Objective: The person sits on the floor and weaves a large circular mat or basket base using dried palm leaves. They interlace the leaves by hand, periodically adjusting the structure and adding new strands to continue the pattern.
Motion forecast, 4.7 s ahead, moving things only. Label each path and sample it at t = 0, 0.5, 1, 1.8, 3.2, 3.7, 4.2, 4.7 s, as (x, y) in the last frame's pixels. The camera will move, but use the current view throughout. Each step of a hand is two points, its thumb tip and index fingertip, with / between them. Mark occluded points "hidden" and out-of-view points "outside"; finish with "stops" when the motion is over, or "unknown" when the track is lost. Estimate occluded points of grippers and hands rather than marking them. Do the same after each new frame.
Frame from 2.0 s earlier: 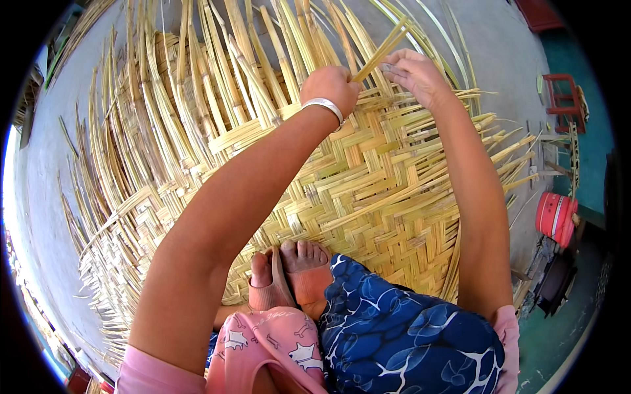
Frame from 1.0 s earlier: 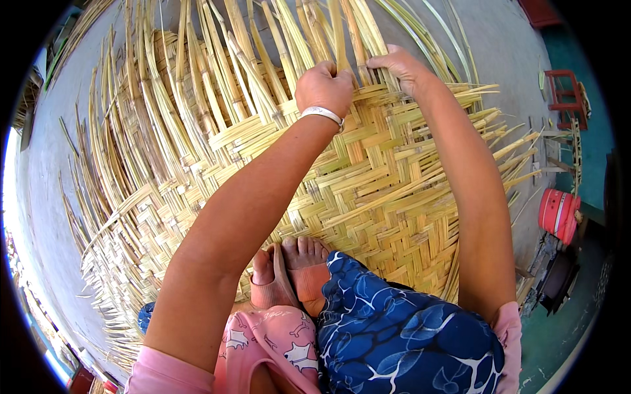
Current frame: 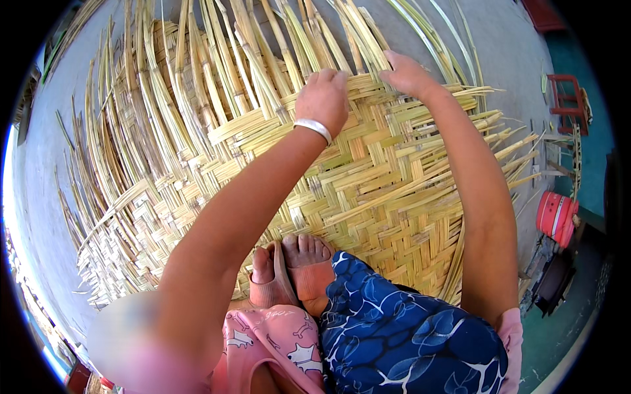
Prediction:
thin dried palm strip: (360, 79) (286, 102) (286, 102) (286, 102) hidden hidden hidden hidden
long flat dried palm strip: hidden hidden hidden hidden (106, 193) (103, 181) (104, 142) (110, 126)
bunch of dried palm strips: (369, 39) (278, 49) (278, 49) (278, 49) hidden hidden hidden hidden
bunch of long yellow palm strips: hidden hidden hidden hidden (74, 218) (74, 218) (81, 211) (73, 204)
left hand: (346, 90)/(343, 73) (355, 115)/(344, 91) (317, 195)/(315, 178) (165, 223)/(173, 218) (99, 196)/(106, 189) (117, 194)/(108, 188) (95, 169)/(113, 161) (104, 160)/(119, 156)
right hand: (379, 73)/(383, 58) (375, 76)/(388, 58) (298, 121)/(299, 97) (304, 109)/(305, 87) (147, 188)/(152, 178) (144, 187)/(148, 180) (144, 187)/(147, 183) (142, 178)/(149, 177)

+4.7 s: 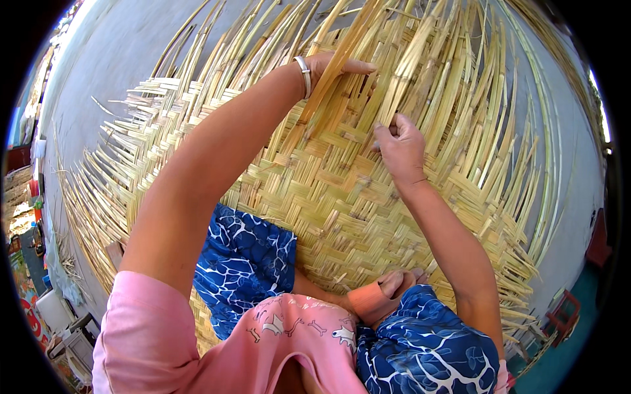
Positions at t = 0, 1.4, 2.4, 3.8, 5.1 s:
long flat dried palm strip: (409, 59) (297, 74) (228, 66) (213, 62) (302, 29)
bunch of long yellow palm strips: (343, 51) (337, 64) (288, 38) (288, 38) hidden
left hand: (376, 67)/(373, 79) (290, 72)/(297, 73) (243, 68)/(250, 73) (246, 68)/(244, 69) (290, 62)/(289, 66)
right hand: (377, 123)/(379, 129) (373, 125)/(373, 115) (407, 193)/(390, 173) (288, 99)/(298, 97) (295, 97)/(300, 104)

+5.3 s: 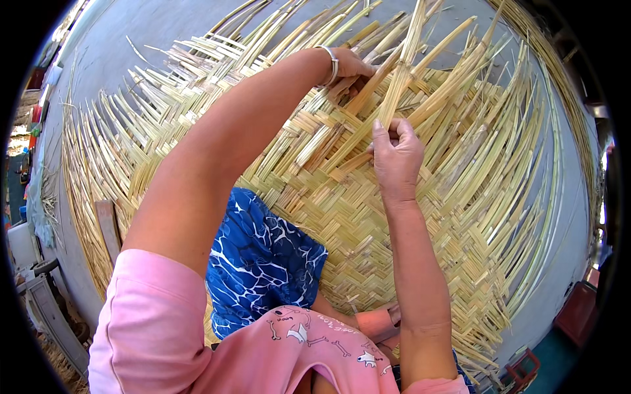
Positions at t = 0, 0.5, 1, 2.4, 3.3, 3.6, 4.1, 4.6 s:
long flat dried palm strip: (405, 61) (406, 63) (409, 64) (349, 88) (266, 57) (270, 56) (285, 52) (263, 49)
pale dried husk scrap: hidden hidden hidden (351, 72) (356, 79) (354, 77) (433, 12) (310, 198)
left hand: (375, 76)/(369, 86) (361, 97)/(352, 87) (363, 100)/(351, 85) (338, 66)/(344, 58) (278, 45)/(277, 45) (276, 47)/(278, 46) (288, 47)/(289, 43) (268, 44)/(272, 46)
right hand: (377, 122)/(377, 130) (378, 121)/(377, 129) (379, 120)/(378, 127) (360, 114)/(361, 109) (360, 113)/(356, 101) (352, 92)/(348, 91) (451, 10)/(441, 9) (326, 91)/(331, 80)

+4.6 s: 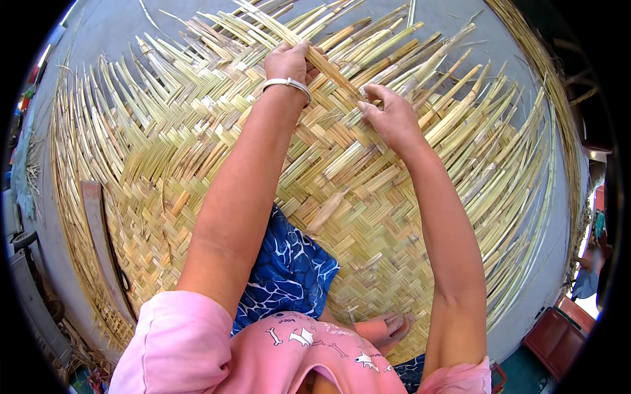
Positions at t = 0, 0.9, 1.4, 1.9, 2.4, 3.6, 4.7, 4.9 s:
long flat dried palm strip: (301, 44) (400, 39) (426, 51) (351, 42) (272, 35) (322, 9) (350, 14) (302, 20)
left hand: (307, 40)/(309, 43) (379, 56)/(357, 53) (386, 72)/(370, 56) (361, 44)/(367, 40) (310, 57)/(313, 54) (321, 41)/(323, 37) (321, 47)/(314, 43) (320, 43)/(319, 41)
right hand: (361, 105)/(365, 93) (369, 93)/(367, 103) (376, 95)/(371, 108) (353, 96)/(358, 101) (357, 100)/(358, 96) (321, 56)/(326, 62) (326, 54)/(328, 62) (319, 59)/(324, 59)

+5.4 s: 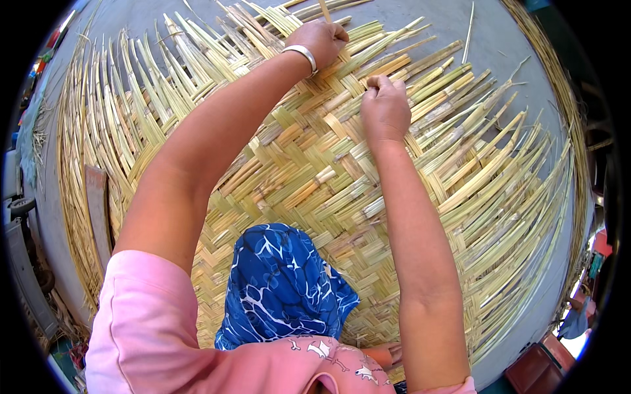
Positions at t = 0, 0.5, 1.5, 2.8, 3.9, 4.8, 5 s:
long flat dried palm strip: (329, 22) (305, 26) (330, 45) hidden hidden hidden hidden
pale dried husk scrap: hidden hidden hidden (379, 289) (355, 311) stops
left hand: (341, 42)/(341, 36) (321, 53)/(320, 33) (345, 174)/(340, 146) (369, 289)/(370, 281) (478, 220)/(475, 207) (484, 214)/(483, 205) (486, 208)/(484, 198)
right hand: (373, 89)/(372, 83) (359, 102)/(359, 90) (455, 363)/(457, 352) (397, 362)/(402, 357) (391, 363)/(396, 358) stops

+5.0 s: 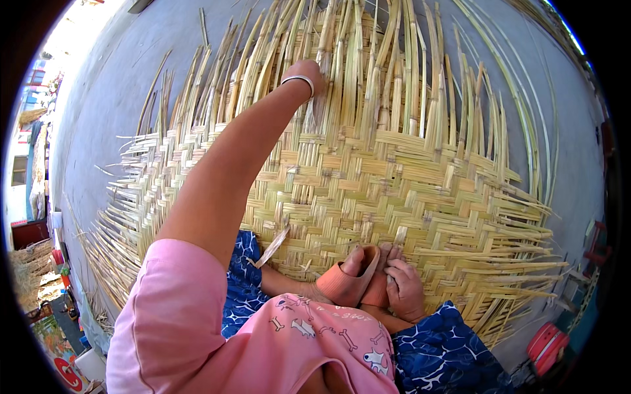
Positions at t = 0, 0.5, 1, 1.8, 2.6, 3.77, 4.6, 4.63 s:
left hand: (316, 77)/(313, 75) (312, 124)/(314, 119) (321, 62)/(310, 59) (373, 103)/(366, 102) (285, 246)/(285, 232) (267, 228)/(260, 228) (265, 221)/(259, 218) (265, 222)/(259, 219)
right hand: (392, 281)/(390, 271) (393, 281)/(391, 271) (393, 280)/(390, 271) (391, 279)/(390, 270) (399, 278)/(399, 270) (485, 326)/(490, 326) (479, 334)/(481, 333) (478, 336)/(479, 335)

